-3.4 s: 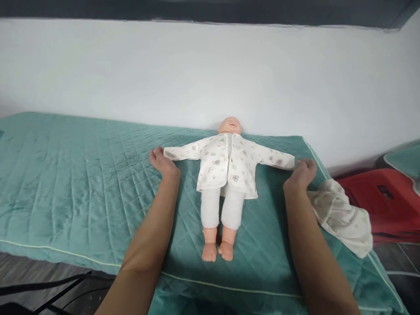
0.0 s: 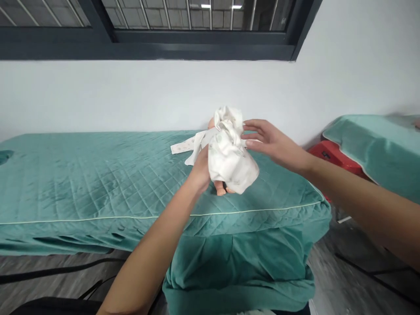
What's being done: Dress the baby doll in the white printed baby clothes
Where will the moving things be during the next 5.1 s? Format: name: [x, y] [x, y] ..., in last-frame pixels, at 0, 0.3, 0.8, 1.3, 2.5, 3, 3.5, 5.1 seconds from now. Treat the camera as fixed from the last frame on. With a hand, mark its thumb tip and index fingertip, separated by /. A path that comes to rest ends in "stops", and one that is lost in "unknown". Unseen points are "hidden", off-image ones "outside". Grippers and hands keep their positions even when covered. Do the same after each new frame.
white printed baby pants: [230, 153] [214, 157] [224, 172] [224, 171] [230, 183] [226, 188] [218, 185] [226, 205]
left hand: [231, 149]/[228, 141] [211, 144]/[213, 141] [230, 178]/[237, 144] [208, 163]/[207, 154] [224, 170]/[222, 174] [225, 171]/[229, 171] [218, 153]/[223, 152] [230, 185]/[230, 182]
right hand: [246, 142]/[241, 124] [223, 196]/[207, 169] [227, 135]/[227, 108] [247, 138]/[248, 138] [234, 140]/[228, 144] [231, 154]/[227, 155] [223, 172]/[221, 176] [236, 187]/[236, 186]

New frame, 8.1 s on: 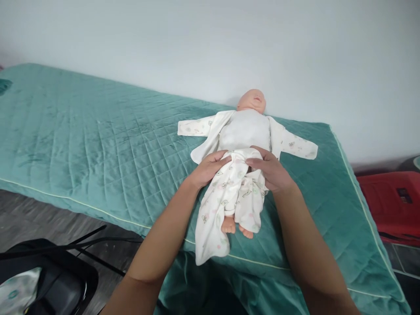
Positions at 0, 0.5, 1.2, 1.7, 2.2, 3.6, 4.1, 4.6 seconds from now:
white printed baby pants: [232, 194] [234, 194] [236, 190] [233, 194] [240, 204] [239, 214] [240, 211] [229, 198]
left hand: [233, 158]/[237, 161] [235, 167]/[232, 161] [236, 178]/[237, 162] [227, 166]/[227, 160] [228, 190]/[227, 193] [217, 222]/[217, 228] [214, 204]/[216, 201] [210, 169]/[216, 162]
right hand: [244, 161]/[245, 161] [239, 162]/[240, 159] [242, 155]/[237, 154] [230, 183]/[223, 174] [233, 181]/[232, 176] [232, 199]/[234, 194] [231, 201]/[228, 189] [231, 196]/[229, 183]

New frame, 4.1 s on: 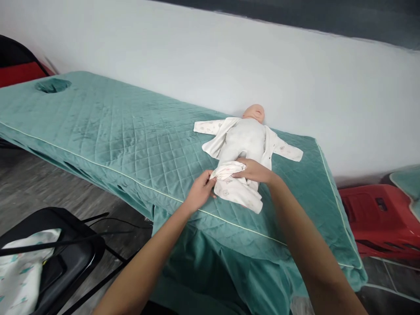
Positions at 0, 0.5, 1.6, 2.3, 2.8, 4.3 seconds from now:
white printed baby pants: [236, 186] [229, 179] [235, 174] [236, 175] [234, 177] [237, 167]
left hand: [218, 177]/[219, 178] [216, 157]/[221, 152] [223, 155]/[226, 148] [222, 148]/[226, 148] [239, 161]/[238, 161] [227, 135]/[225, 136]
right hand: [230, 176]/[229, 170] [231, 173]/[230, 167] [259, 152]/[256, 157] [252, 163]/[255, 167] [250, 157]/[256, 168] [265, 143]/[265, 149]

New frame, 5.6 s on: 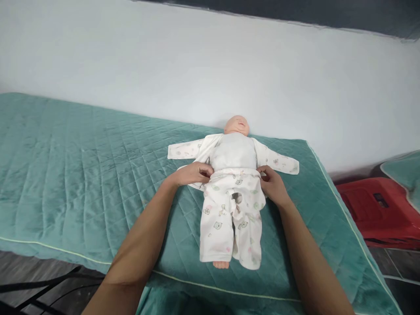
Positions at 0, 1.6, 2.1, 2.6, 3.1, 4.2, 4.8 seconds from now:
left hand: [210, 182]/[211, 182] [216, 166]/[213, 171] [217, 175]/[217, 167] [216, 180]/[218, 169] [213, 169]/[212, 169] [213, 174]/[214, 170] [215, 171]/[214, 165]

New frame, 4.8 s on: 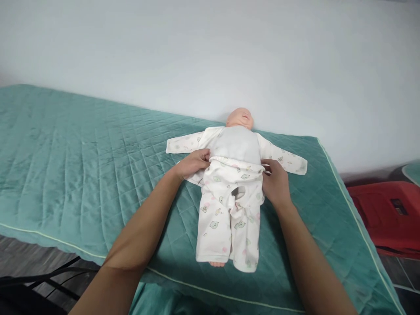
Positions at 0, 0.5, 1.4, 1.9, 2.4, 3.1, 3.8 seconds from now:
left hand: [214, 169]/[212, 162] [211, 169]/[215, 161] [218, 166]/[225, 159] unknown
right hand: [260, 170]/[258, 163] [257, 171]/[259, 163] [252, 171]/[259, 160] [250, 170]/[262, 159] [247, 169]/[245, 160] [250, 164]/[248, 156] [251, 165]/[248, 161]

